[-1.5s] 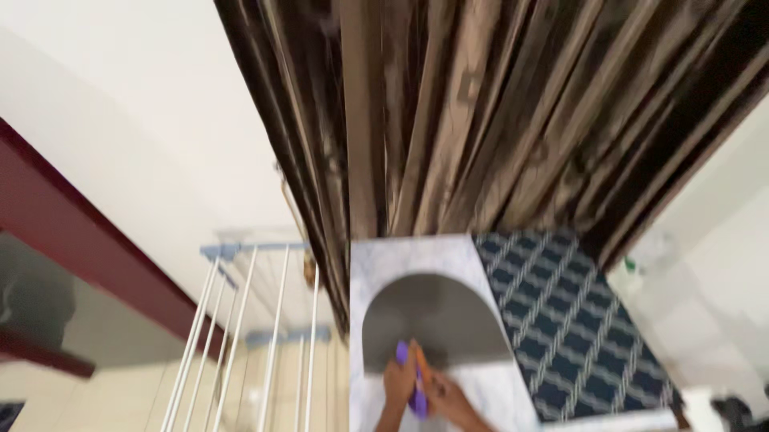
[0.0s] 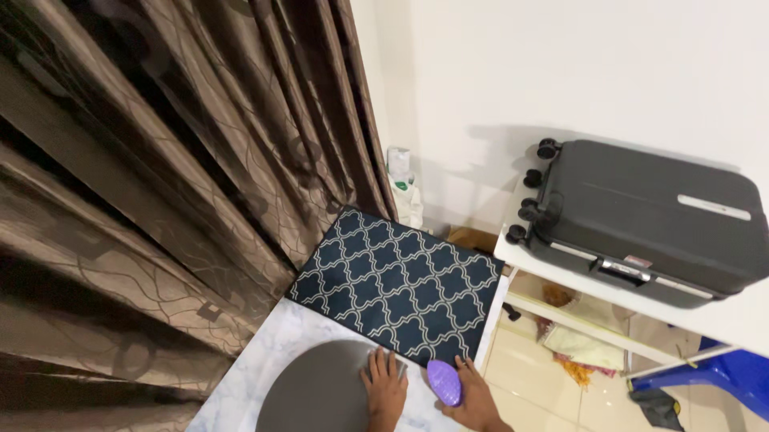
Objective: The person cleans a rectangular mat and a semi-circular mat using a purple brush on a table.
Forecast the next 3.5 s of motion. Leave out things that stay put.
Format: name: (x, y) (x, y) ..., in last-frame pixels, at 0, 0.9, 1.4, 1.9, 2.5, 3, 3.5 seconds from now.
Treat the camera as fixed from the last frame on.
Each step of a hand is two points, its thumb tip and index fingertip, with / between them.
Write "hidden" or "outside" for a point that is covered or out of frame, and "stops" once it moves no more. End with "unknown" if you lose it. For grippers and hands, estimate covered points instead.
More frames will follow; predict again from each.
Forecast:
purple scrub brush: (443, 383) (438, 380) (437, 411) (468, 279) (476, 284) (469, 389) outside
gray semi-circular mat: (322, 394) (279, 399) stops
navy patterned rectangular mat: (396, 286) (396, 286) (408, 297) (411, 292) (406, 295) (404, 331) (398, 345)
left hand: (408, 372)/(391, 348) (397, 385)/(380, 374) (403, 357)/(393, 372) (417, 357)/(397, 365) (434, 389)/(424, 385) (336, 418)/(337, 401) (390, 419)/(344, 409)
right hand: (439, 406)/(453, 361) (433, 403)/(448, 362) outside/(449, 411) (468, 301)/(473, 279) (475, 306)/(487, 279) (458, 399)/(463, 388) outside

